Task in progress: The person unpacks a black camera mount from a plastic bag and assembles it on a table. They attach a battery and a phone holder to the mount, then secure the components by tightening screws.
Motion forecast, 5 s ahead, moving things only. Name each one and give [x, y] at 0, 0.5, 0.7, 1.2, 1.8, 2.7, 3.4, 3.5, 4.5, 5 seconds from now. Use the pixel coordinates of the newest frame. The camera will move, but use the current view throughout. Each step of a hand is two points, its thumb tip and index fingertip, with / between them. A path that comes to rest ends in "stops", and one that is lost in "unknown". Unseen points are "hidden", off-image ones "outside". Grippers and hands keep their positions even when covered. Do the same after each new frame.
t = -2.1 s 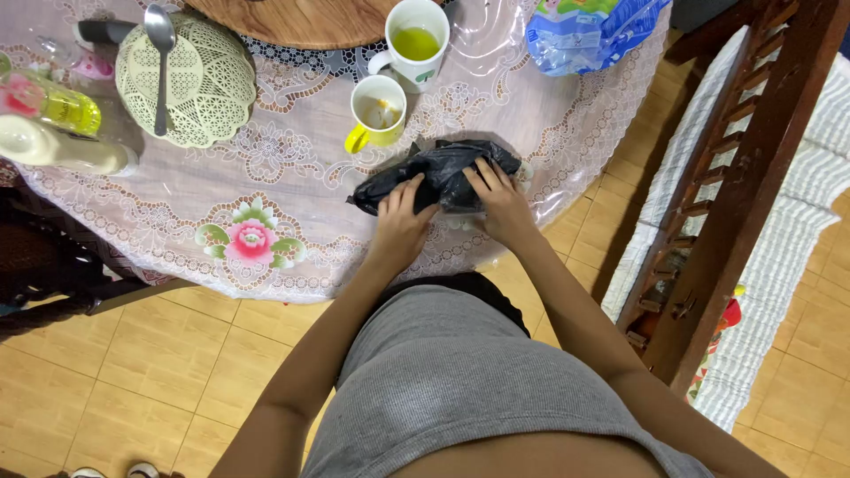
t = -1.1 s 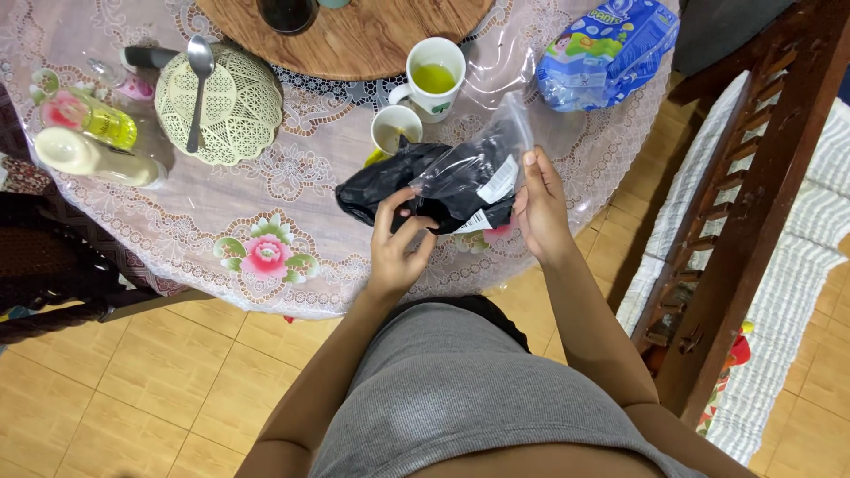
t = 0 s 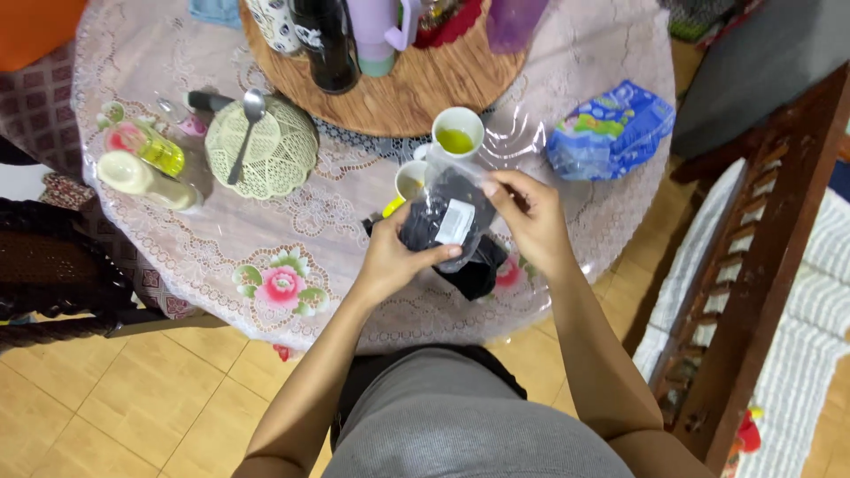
clear zip bag with barcode label: [449, 210] [427, 230] [421, 225] [412, 274] [421, 266] [406, 265] [358, 257] [356, 257] [356, 258] [376, 275]
black camera mount with strap: [438, 216] [411, 222] [405, 223] hidden hidden [415, 265] [362, 261] [360, 261] [364, 249] [389, 255]
small clear plastic wrapper: hidden hidden hidden hidden hidden hidden [456, 207] [455, 208] [462, 207] [461, 226]
left hand: [458, 251]/[442, 205] [429, 252]/[404, 189] [419, 248]/[400, 200] [417, 275]/[412, 287] [410, 274]/[408, 280] [407, 298]/[404, 232] [372, 284]/[340, 226] [372, 283]/[338, 224] [401, 264]/[327, 209] [401, 264]/[402, 243]
right hand: [487, 188]/[483, 181] [485, 198]/[477, 197] [480, 200]/[473, 201] [418, 281]/[416, 276] [445, 259]/[450, 258] [429, 268]/[425, 254] [467, 216]/[448, 202] [467, 219]/[447, 203] [460, 225]/[455, 205] [402, 279]/[407, 257]

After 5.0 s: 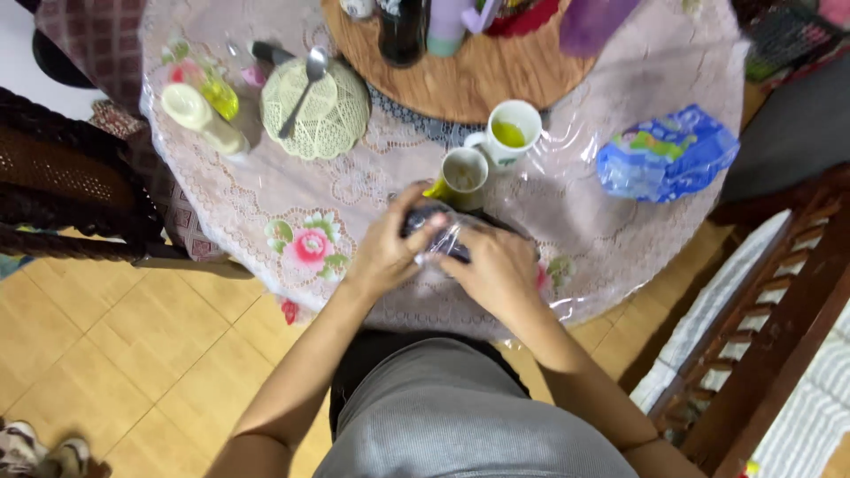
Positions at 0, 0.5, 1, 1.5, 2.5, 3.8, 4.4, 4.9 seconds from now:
clear zip bag with barcode label: [438, 232] [421, 219] [395, 217] [354, 225] [314, 231] stops
black camera mount with strap: [432, 226] [427, 213] [457, 203] [500, 201] [453, 200] [421, 218] [416, 216] [428, 213]
black phone holder clamp: [509, 210] [503, 227] [498, 243] [535, 231] [476, 255] [480, 256] [480, 247] [486, 255]
small clear plastic wrapper: [511, 209] [504, 227] [498, 243] [535, 231] [476, 255] [480, 256] [480, 247] [486, 255]
left hand: [439, 238]/[451, 214] [387, 209]/[367, 177] [350, 203]/[364, 198] [329, 226]/[309, 210] [434, 240]/[433, 192] [373, 183]/[403, 171] [411, 218]/[405, 182] [426, 218]/[413, 181]
right hand: [441, 252]/[449, 231] [447, 218]/[446, 213] [497, 207]/[499, 210] [538, 199]/[532, 191] [465, 224]/[470, 211] [453, 234]/[456, 220] [454, 215]/[460, 210] [463, 223]/[459, 216]

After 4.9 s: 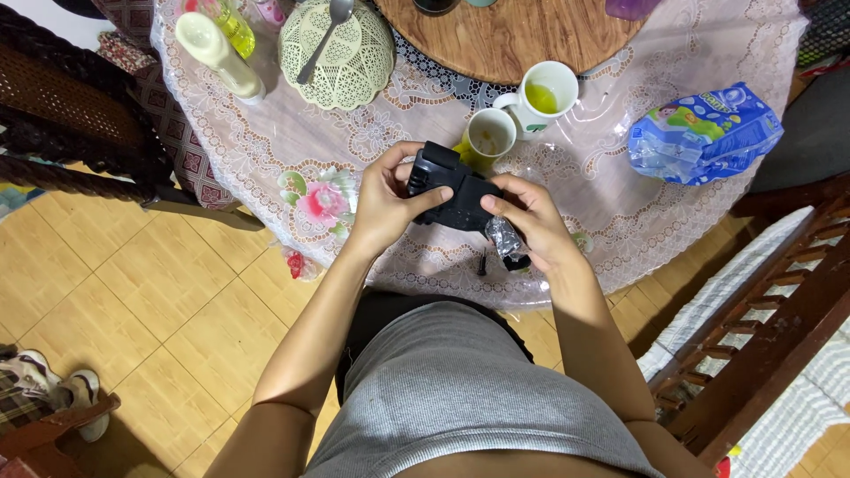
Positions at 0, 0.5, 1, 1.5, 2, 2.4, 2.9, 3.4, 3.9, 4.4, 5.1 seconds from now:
black camera mount with strap: [449, 189] [450, 192] [445, 183] [408, 163] [356, 182] [350, 184] [429, 191] [435, 226] [436, 226] [433, 221] [418, 222]
black phone holder clamp: [505, 236] [501, 242] [512, 226] [497, 223] [485, 221] [478, 220] [474, 213] [472, 246] [481, 238] [479, 227] [477, 203]
small clear plastic wrapper: [505, 236] [501, 242] [512, 226] [497, 225] [486, 223] [478, 223] [474, 216] [472, 248] [481, 238] [479, 227] [477, 200]
black thumb screw: [482, 264] [482, 264] [482, 264] [482, 234] [481, 210] [481, 195] [472, 165] [457, 208] hidden hidden hidden
left hand: [447, 193]/[436, 153] [446, 183]/[438, 151] [436, 184]/[429, 150] [409, 175]/[391, 135] [348, 182]/[328, 156] [337, 178]/[329, 163] [421, 200]/[409, 168] [442, 216]/[439, 199] [428, 210]/[422, 205] [417, 208]/[411, 197] [443, 217]/[444, 208]
right hand: [485, 201]/[480, 194] [482, 208]/[484, 201] [510, 182]/[501, 172] [479, 256]/[495, 255] [480, 197]/[492, 196] [472, 197]/[481, 187] [478, 174]/[464, 167] [462, 219]/[459, 213] [487, 222]/[484, 219] [498, 229]/[506, 216] [486, 219]/[488, 205]

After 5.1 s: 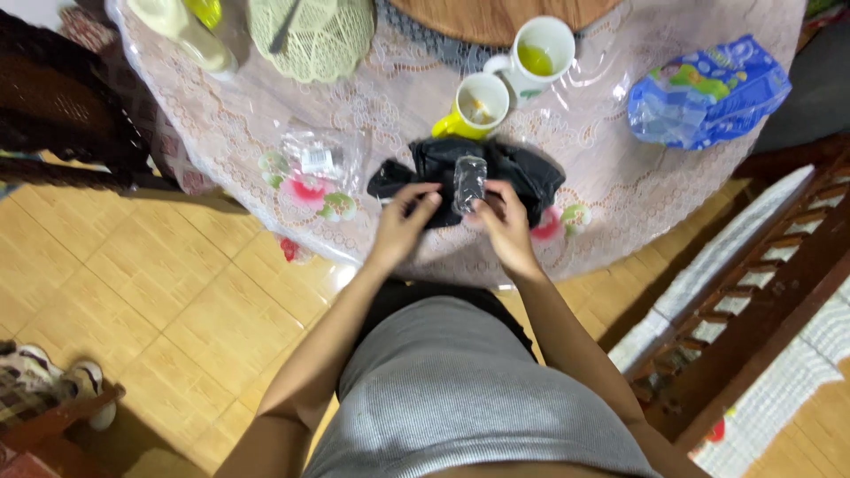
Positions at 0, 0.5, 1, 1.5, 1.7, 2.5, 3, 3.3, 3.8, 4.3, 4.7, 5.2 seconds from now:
black phone holder clamp: [469, 185] [467, 160] [466, 155] [473, 152] [473, 152] [475, 189] [476, 210] [463, 203] [374, 179] [354, 159] [365, 176] [436, 233]
small clear plastic wrapper: [469, 182] [470, 154] [470, 151] [479, 150] [477, 151] [476, 188] [475, 211] [452, 193] [346, 159] [309, 124] [343, 159] [427, 221]
left hand: [433, 201]/[435, 192] [455, 178]/[455, 172] [448, 170]/[450, 168] [451, 171]/[442, 131] [465, 167]/[457, 142] [466, 224]/[457, 200] [461, 187]/[453, 189] [439, 182]/[433, 188] [390, 181]/[378, 174] [348, 144]/[349, 140] [345, 148]/[354, 159] [424, 209]/[426, 212]
right hand: [478, 202]/[480, 186] [474, 175]/[479, 162] [477, 165]/[491, 154] [475, 165]/[486, 159] [470, 175]/[478, 170] [473, 208]/[474, 201] [477, 188]/[481, 180] [454, 202]/[462, 182] [392, 180]/[400, 174] [371, 154]/[389, 120] [400, 162]/[389, 163] [440, 229]/[444, 209]

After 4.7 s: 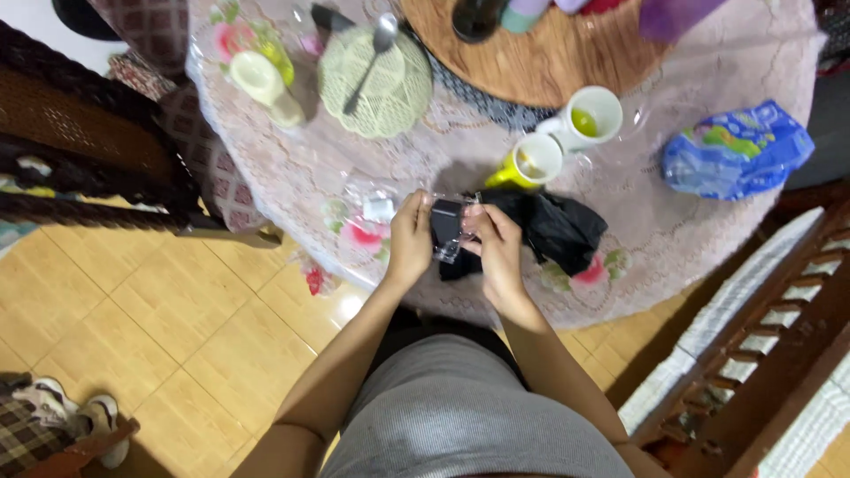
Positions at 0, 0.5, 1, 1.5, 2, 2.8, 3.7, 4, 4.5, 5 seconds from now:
black camera mount with strap: [458, 262] [458, 262] [458, 262] [458, 262] [458, 262] [499, 255] [546, 241] [585, 223] [548, 240] [515, 244]
black phone holder clamp: [446, 226] [518, 288] [584, 255] [528, 299] [521, 299] [523, 318] stops
small clear plastic wrapper: [456, 219] [561, 299] [502, 245] [523, 259] [528, 239] stops
small black screw adapter: hidden hidden hidden [457, 240] [435, 264] [460, 265] [477, 243] [480, 225] [468, 249] [472, 257]
left hand: [427, 196]/[431, 207] [501, 261]/[500, 263] [445, 207]/[422, 191] [468, 251]/[443, 225] [449, 262]/[436, 253] [483, 271]/[477, 246] [512, 268]/[486, 217] [487, 239]/[484, 196] [462, 257]/[463, 226] [470, 237]/[515, 236]
right hand: [478, 213]/[466, 213] [514, 280]/[521, 262] [578, 255]/[593, 239] [537, 289]/[543, 275] [513, 313]/[511, 281] [516, 282]/[526, 242] [578, 238]/[591, 216] [577, 243]/[589, 223] [557, 260]/[567, 231] [504, 324]/[516, 247]

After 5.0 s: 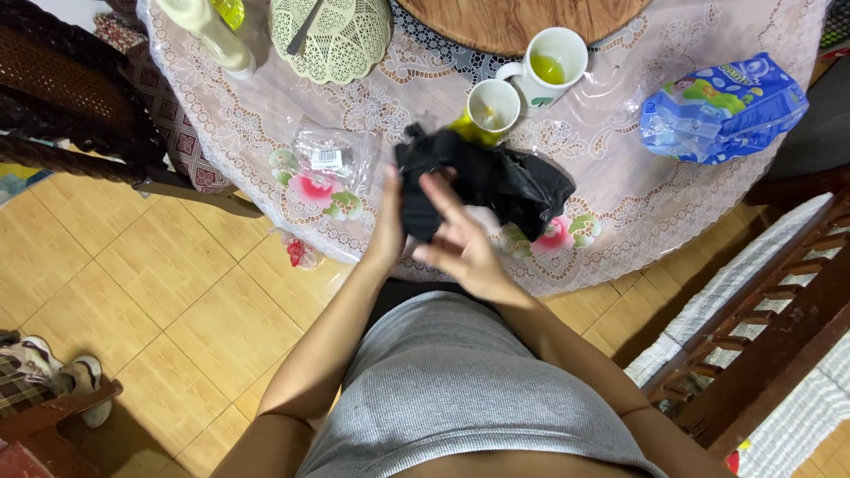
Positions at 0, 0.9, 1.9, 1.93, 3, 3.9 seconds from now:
black camera mount with strap: [436, 179] [267, 189] [355, 183] [358, 183] [422, 215] [431, 170]
small black screw adapter: [414, 207] [422, 223] [423, 221] [423, 220] hidden [497, 145]
left hand: [389, 172]/[438, 173] [261, 177]/[272, 181] [355, 177]/[358, 175] [357, 178]/[360, 176] [434, 211]/[433, 208] [446, 185]/[444, 176]
right hand: [419, 255]/[432, 179] [425, 233]/[430, 212] [432, 224]/[431, 208] [432, 222]/[433, 208] [439, 230]/[439, 196] [516, 150]/[499, 134]

